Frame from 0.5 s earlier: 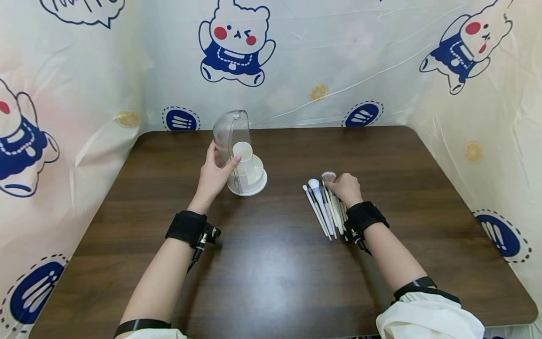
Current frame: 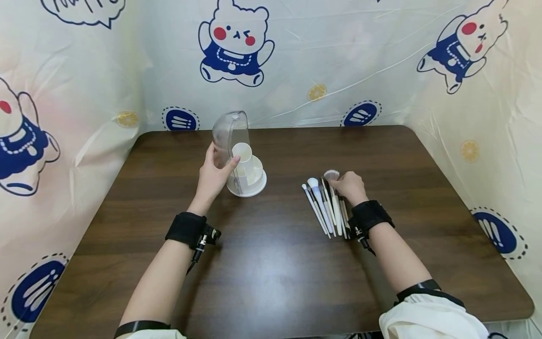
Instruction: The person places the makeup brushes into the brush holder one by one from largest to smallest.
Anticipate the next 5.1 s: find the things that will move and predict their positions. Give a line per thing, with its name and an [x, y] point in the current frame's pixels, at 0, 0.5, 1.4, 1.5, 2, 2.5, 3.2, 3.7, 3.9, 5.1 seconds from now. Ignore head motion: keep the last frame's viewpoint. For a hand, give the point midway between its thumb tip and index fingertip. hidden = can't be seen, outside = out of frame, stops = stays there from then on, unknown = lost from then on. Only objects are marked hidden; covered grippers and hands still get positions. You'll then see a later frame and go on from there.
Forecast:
white brush holder with clear dome lid: [240, 159] [241, 167] [245, 181] [245, 182] [245, 187] stops
large fluffy cream-handled brush: [335, 202] [336, 200] [288, 155] [280, 156] [258, 174] [254, 185] [257, 191] stops
left hand: [218, 146] [219, 155] [223, 172] [223, 174] unknown
right hand: [326, 188] [331, 182] [290, 143] [282, 144] [249, 167] [244, 181] [246, 187] [249, 187] [255, 182] [309, 191]

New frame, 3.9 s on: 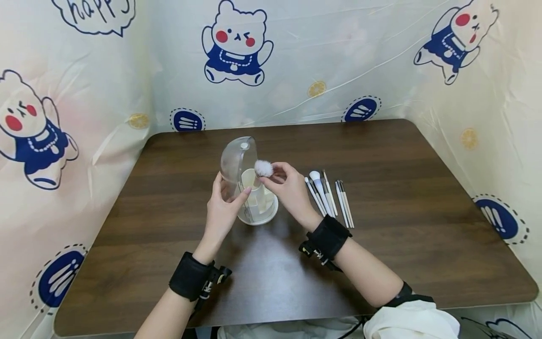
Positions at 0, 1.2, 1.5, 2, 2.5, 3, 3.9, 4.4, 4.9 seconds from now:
lavender brush with white bristles: [323, 195] [321, 193] [320, 192] [318, 189] [316, 170] [289, 174] [266, 198] [261, 201] [259, 200]
right hand: [257, 173] [310, 183] [307, 183] [308, 181] [305, 156] [286, 161] [251, 195] [247, 200] [247, 202]

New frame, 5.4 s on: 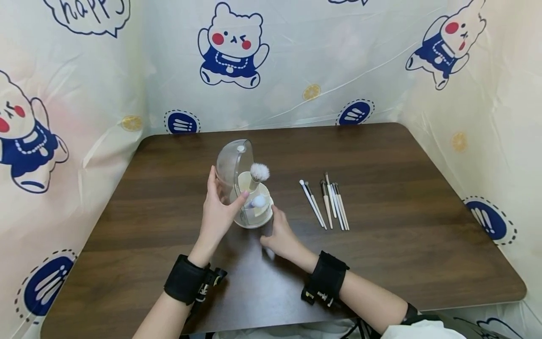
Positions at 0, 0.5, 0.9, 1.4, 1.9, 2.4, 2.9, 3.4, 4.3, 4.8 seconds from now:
right hand: [258, 220] [257, 215] [256, 208] [254, 217] [259, 208] [257, 210] [258, 213] [258, 212] [316, 190] [316, 190]

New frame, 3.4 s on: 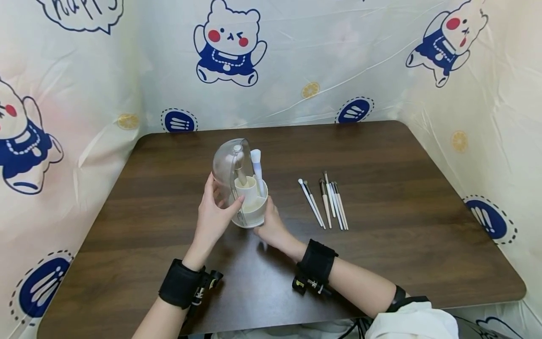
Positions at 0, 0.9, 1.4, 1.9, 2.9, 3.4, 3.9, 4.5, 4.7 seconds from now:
medium cream brush with dark bristles: [326, 203] [327, 205] [325, 204] [322, 200] [270, 184] [265, 195] [267, 195] stops
right hand: [256, 212] [314, 189] [314, 189] [312, 185] [266, 173] [257, 189] [260, 189] stops

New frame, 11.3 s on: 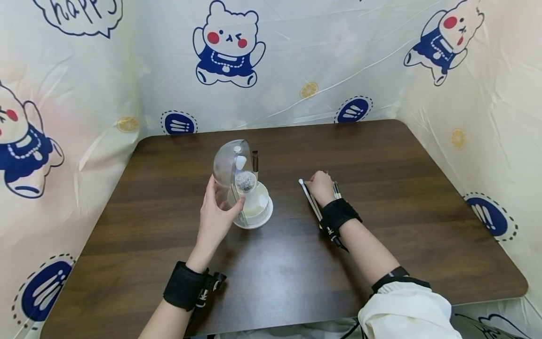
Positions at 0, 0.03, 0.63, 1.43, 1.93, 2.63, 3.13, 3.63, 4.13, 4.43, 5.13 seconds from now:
slim brush with small brown tip: [315, 202] [315, 202] [315, 204] [320, 197] [287, 165] [266, 180] [262, 179] stops
right hand: [303, 185] [303, 185] [302, 188] [309, 176] [282, 141] [259, 162] [255, 168] [254, 172] [255, 172] [269, 164] [290, 183]

